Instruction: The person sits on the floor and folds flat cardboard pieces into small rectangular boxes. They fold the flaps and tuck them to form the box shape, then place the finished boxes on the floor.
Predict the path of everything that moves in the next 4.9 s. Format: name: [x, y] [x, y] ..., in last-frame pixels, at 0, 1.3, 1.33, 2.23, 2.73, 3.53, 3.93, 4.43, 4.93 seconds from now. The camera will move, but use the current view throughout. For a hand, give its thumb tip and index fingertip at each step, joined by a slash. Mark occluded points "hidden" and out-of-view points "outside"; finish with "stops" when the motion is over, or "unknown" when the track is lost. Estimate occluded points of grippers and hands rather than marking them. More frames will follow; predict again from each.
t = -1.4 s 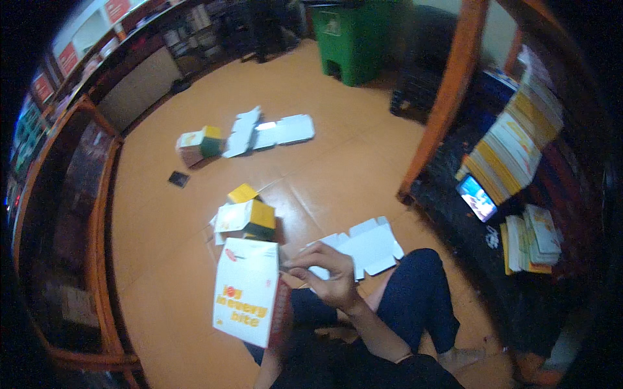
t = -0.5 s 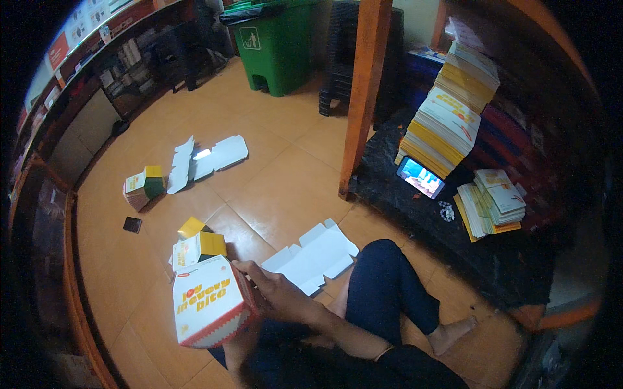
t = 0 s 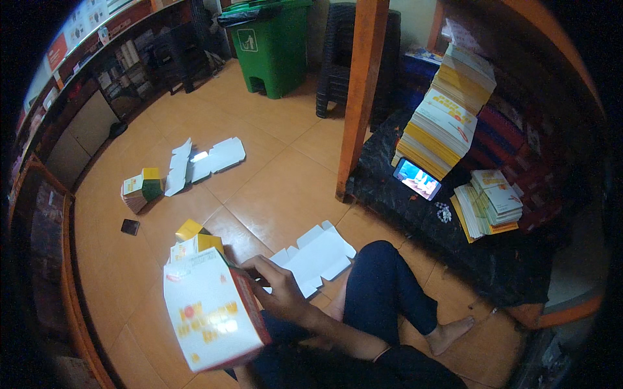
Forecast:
printed white and yellow cardboard food box: [214, 309] [219, 303] [219, 304] [269, 290] [243, 294] [235, 272] [244, 309] [189, 258] [197, 260]
left hand: [247, 308]/[229, 293] [231, 301]/[230, 289] [231, 301]/[230, 288] [258, 324]/[260, 319] [228, 287]/[219, 275] [241, 312]/[239, 312] [218, 302]/[215, 291] [194, 277]/[180, 273] [221, 278]/[204, 272]
right hand: [240, 281]/[240, 270] [247, 299]/[242, 291] [248, 299]/[243, 291] [267, 254]/[252, 246] [244, 277]/[240, 270] [254, 264]/[249, 260] [250, 300]/[242, 283] [249, 281]/[252, 265] [264, 292]/[264, 274]

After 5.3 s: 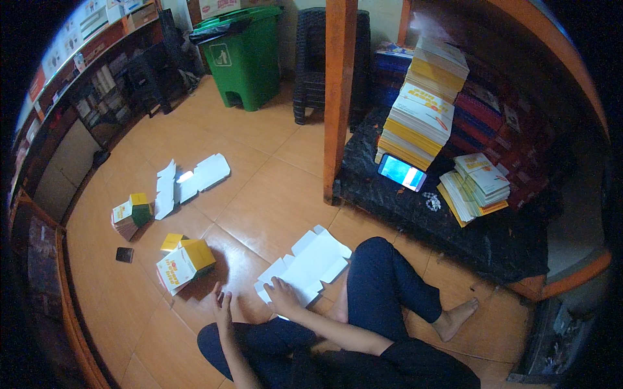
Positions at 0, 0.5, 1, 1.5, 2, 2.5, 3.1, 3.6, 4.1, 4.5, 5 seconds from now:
foldable printed cardboard food box, white inside: [305, 268] [304, 269] [304, 271] [298, 274] [293, 291] [291, 293] [233, 313] [234, 312] [238, 311] [224, 295] [230, 312]
left hand: [229, 294]/[218, 285] [268, 300]/[259, 293] [268, 299]/[254, 289] [255, 293]/[251, 285] [222, 303]/[220, 299] [215, 302]/[206, 293] [200, 324]/[195, 310] [213, 325]/[207, 313] [207, 325]/[201, 314] [235, 323]/[189, 303] [254, 328]/[234, 326]
right hand: [271, 302]/[266, 284] [275, 286]/[260, 266] [272, 283]/[266, 271] [260, 276]/[256, 272] [251, 283]/[241, 273] [236, 300]/[222, 285] [235, 331]/[226, 309] [235, 317]/[237, 312] [236, 326]/[230, 315] [229, 323]/[212, 292] [238, 299]/[234, 288]

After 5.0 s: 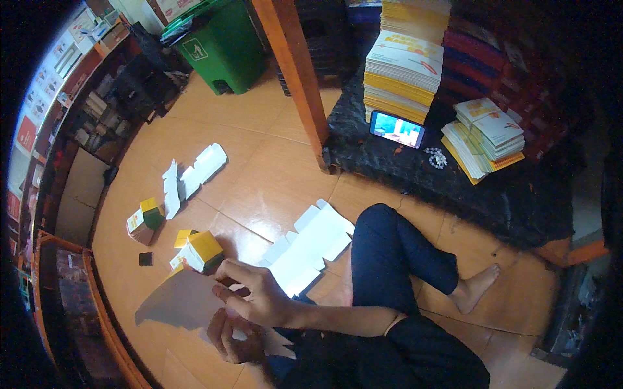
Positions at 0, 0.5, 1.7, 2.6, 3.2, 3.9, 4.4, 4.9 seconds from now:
foldable printed cardboard food box, white inside: [200, 306] [178, 325] [194, 317] [166, 344] [188, 344] [196, 336] [196, 306] [180, 302]
left hand: [243, 316]/[225, 315] [214, 328]/[212, 316] [201, 325]/[198, 310] [217, 312]/[219, 316] [220, 320]/[223, 317] [219, 318]/[212, 306] [211, 329]/[206, 321] [212, 329]/[205, 314]
right hand: [217, 291]/[214, 281] [220, 326]/[195, 315] [224, 328]/[206, 309] [218, 309]/[204, 300] [223, 317]/[210, 307] [223, 316]/[217, 308] [226, 328]/[217, 320] [222, 323]/[225, 320]

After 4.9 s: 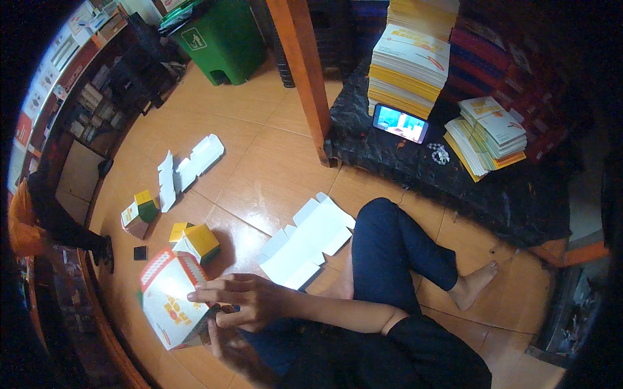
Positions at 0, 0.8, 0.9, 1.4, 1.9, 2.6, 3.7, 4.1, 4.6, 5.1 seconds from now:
foldable printed cardboard food box, white inside: [177, 300] [213, 307] [208, 313] [197, 307] [194, 313] [200, 321] [203, 320] [182, 314] [198, 310] [206, 314]
left hand: [210, 327]/[202, 311] [186, 344]/[184, 321] [187, 342]/[189, 315] [195, 326]/[190, 318] [196, 331]/[192, 328] [197, 329]/[193, 324] [206, 325]/[204, 320] [195, 325]/[193, 319] [198, 324]/[196, 316] [206, 321]/[210, 319]
right hand: [222, 322]/[225, 319] [221, 296]/[208, 278] [225, 301]/[211, 285] [226, 322]/[213, 314] [215, 326]/[210, 320] [212, 330]/[211, 320] [214, 324]/[214, 316] [214, 329]/[200, 319] [212, 324]/[206, 316] [220, 324]/[210, 314]

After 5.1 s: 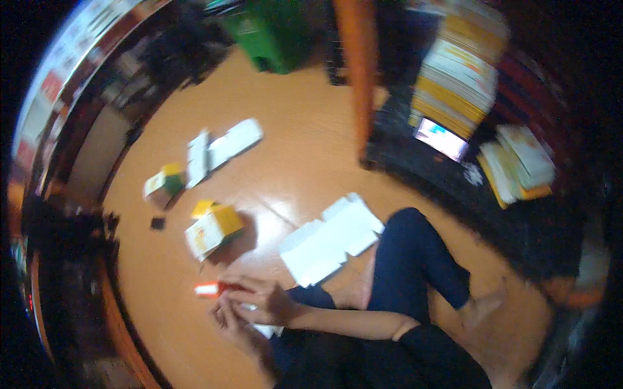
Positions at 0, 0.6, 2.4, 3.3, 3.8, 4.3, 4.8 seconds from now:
foldable printed cardboard food box, white inside: [222, 294] [227, 294] [240, 298] [212, 316] [214, 308] [216, 288] [242, 276]
left hand: [220, 301]/[224, 299] [241, 291]/[230, 286] [270, 302]/[263, 286] [231, 307]/[227, 293] [235, 306]/[236, 293] [222, 302]/[220, 285] [252, 315]/[245, 300]
right hand: [235, 306]/[227, 295] [257, 285]/[246, 281] [247, 295]/[235, 273] [240, 309]/[222, 298] [243, 299]/[236, 288] [243, 306]/[228, 293] [247, 257]/[235, 238]

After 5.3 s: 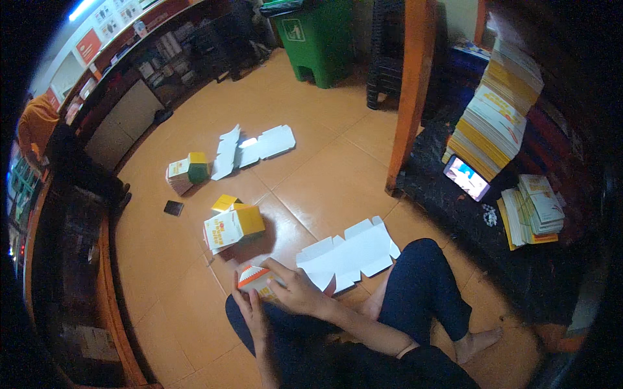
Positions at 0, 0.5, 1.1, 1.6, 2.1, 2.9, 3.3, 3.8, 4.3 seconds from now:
foldable printed cardboard food box, white inside: [261, 282] [277, 318] [277, 323] [261, 311] [253, 271] [278, 226] [297, 213] stops
left hand: [256, 291]/[241, 276] [239, 300]/[235, 291] [239, 304]/[239, 298] [219, 302]/[224, 294] [257, 301]/[241, 284] [250, 296]/[237, 277] [260, 297]/[258, 285] [268, 296]/[272, 287] [282, 295]/[288, 288]
right hand: [268, 279]/[262, 264] [258, 289]/[251, 280] [262, 291]/[255, 287] [257, 292]/[253, 277] [274, 259]/[272, 261] [296, 239]/[293, 230] [302, 273]/[314, 255] [313, 274]/[311, 258] [316, 264]/[311, 248]

